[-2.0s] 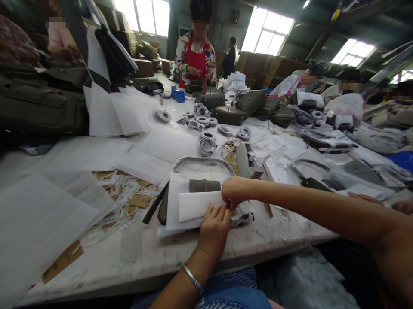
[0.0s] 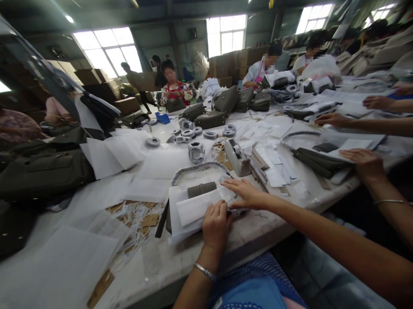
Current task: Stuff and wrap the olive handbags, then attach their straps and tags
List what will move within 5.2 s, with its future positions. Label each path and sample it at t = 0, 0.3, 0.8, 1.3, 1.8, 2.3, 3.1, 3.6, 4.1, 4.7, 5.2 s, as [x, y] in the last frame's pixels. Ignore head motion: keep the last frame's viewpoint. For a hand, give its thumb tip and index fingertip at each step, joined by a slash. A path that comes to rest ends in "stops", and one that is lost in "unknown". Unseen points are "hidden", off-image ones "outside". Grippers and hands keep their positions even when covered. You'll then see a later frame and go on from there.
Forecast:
olive handbag wrapped in white foam: [201, 206] [202, 205] [205, 203] [202, 200] [202, 197] [203, 195] [203, 196] [195, 192] [193, 192] [218, 193] [224, 208]
white foam strip: hidden hidden hidden hidden hidden [273, 174] [278, 176] [240, 179] hidden hidden [201, 200]
left hand: [228, 214]/[228, 207] [227, 216]/[229, 207] [190, 226]/[196, 211] [187, 226]/[190, 211] [187, 227]/[188, 213] [188, 224]/[193, 212] [189, 225]/[190, 211] [184, 223]/[177, 209] [181, 225]/[171, 211] [205, 226]/[206, 211] [220, 240]/[229, 228]
right hand: [230, 207]/[220, 184] [236, 217]/[223, 198] [233, 224]/[227, 220] [210, 228]/[208, 215] [241, 203]/[236, 204] [274, 176]/[272, 179] [278, 191]/[280, 185] [242, 184]/[232, 190] unknown

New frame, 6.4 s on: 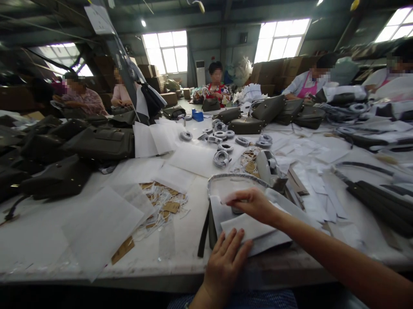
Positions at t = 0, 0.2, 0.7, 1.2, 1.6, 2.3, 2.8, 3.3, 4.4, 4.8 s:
white foam strip: [221, 209] [237, 231] [246, 257] [249, 259] [243, 245] [241, 242] stops
left hand: [243, 254]/[250, 243] [241, 254]/[241, 242] [237, 252]/[244, 238] [240, 254]/[245, 237] [242, 255]/[241, 234] [235, 248]/[242, 236] [236, 249]/[242, 235] [241, 252]/[243, 236] [237, 249]/[242, 236] [234, 245]/[242, 235]
right hand: [227, 204]/[224, 204] [242, 236]/[232, 237] [261, 274]/[251, 268] [260, 279]/[251, 279] [258, 289]/[250, 277] [225, 205]/[222, 208] [271, 289]/[253, 281] [255, 285]/[248, 285] unknown

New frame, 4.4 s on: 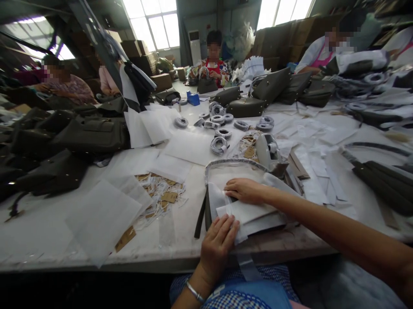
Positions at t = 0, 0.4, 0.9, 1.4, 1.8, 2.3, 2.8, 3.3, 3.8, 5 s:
white foam strip: [237, 228] [239, 229] [246, 260] [251, 271] [257, 268] [235, 220] stops
left hand: [234, 236]/[239, 224] [231, 233]/[239, 223] [235, 234]/[239, 221] [233, 235]/[241, 223] [233, 236]/[242, 224] [233, 239]/[239, 233] [231, 235]/[236, 229] [226, 237]/[239, 226] stops

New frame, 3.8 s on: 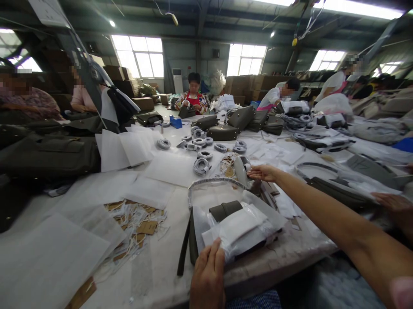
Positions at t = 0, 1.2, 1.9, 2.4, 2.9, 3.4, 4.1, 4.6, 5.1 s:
left hand: [213, 265]/[224, 248] [214, 264]/[225, 250] [220, 261]/[224, 252] [220, 267]/[225, 253] [219, 263]/[224, 253] [220, 264]/[224, 254] stops

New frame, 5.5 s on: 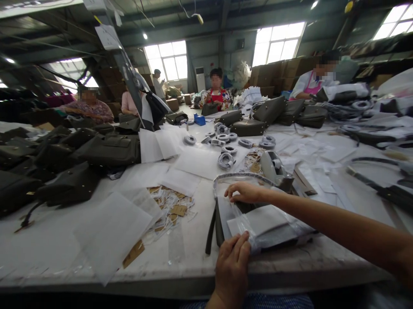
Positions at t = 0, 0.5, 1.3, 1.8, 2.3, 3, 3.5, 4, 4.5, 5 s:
olive handbag wrapped in white foam: [259, 221] [259, 219] [259, 222] [261, 224] [247, 206] [278, 190] [278, 212] [265, 244] [273, 236] [265, 213]
white foam strip: [248, 233] [247, 232] [248, 232] [248, 234] [228, 223] hidden hidden hidden hidden hidden
coiled strap in white wrapping: [226, 160] [226, 160] [226, 160] [226, 160] [226, 160] [230, 160] [302, 196] [249, 194] [241, 187] [226, 174]
left hand: [243, 252]/[250, 244] [245, 251]/[250, 244] [243, 253]/[251, 244] [222, 226]/[219, 215] [186, 201]/[196, 191] [255, 190]/[257, 201] [268, 186]/[262, 189] [277, 183]/[256, 174] [267, 185]/[254, 192] [243, 163]/[235, 168]
right hand: [231, 201]/[231, 202] [231, 202]/[230, 204] [235, 219]/[226, 204] [279, 194]/[276, 183] [283, 186]/[280, 169] [236, 164]/[236, 162] [317, 205]/[303, 208] [291, 200]/[264, 187] [304, 201]/[287, 200] [308, 206]/[315, 212]

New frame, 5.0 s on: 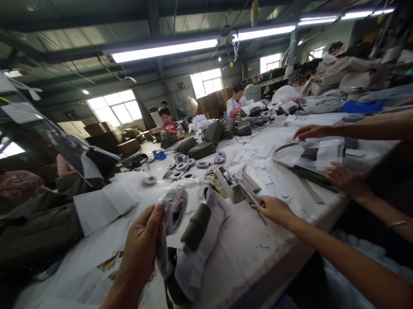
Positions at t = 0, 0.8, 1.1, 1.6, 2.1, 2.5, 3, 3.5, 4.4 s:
olive handbag wrapped in white foam: [197, 240] [195, 243] [194, 244] [192, 246] [188, 259] [186, 266] [184, 270] [183, 272] [188, 271]
coiled strap in white wrapping: [174, 210] [175, 213] [175, 213] [174, 215] [177, 218] [184, 218] [183, 216] [186, 215] [190, 213]
brown cardboard strip: [250, 196] [256, 201] [255, 201] [259, 207] [208, 235] [177, 215] [171, 211] [178, 219] [180, 226]
left hand: [163, 205]/[168, 207] [164, 211]/[170, 213] [164, 211]/[167, 223] [165, 209]/[168, 222] [171, 215]/[177, 226] [177, 222]/[185, 218] [178, 224]/[176, 202] [178, 225]/[178, 212] [173, 237]/[175, 221]
right hand: [254, 204]/[261, 207] [267, 212]/[270, 216] [268, 216]/[272, 219] [267, 212]/[264, 211] [209, 238]/[203, 235] [191, 226]/[184, 223] [185, 219]/[180, 218] [196, 223]/[186, 218] [180, 227]/[185, 227]

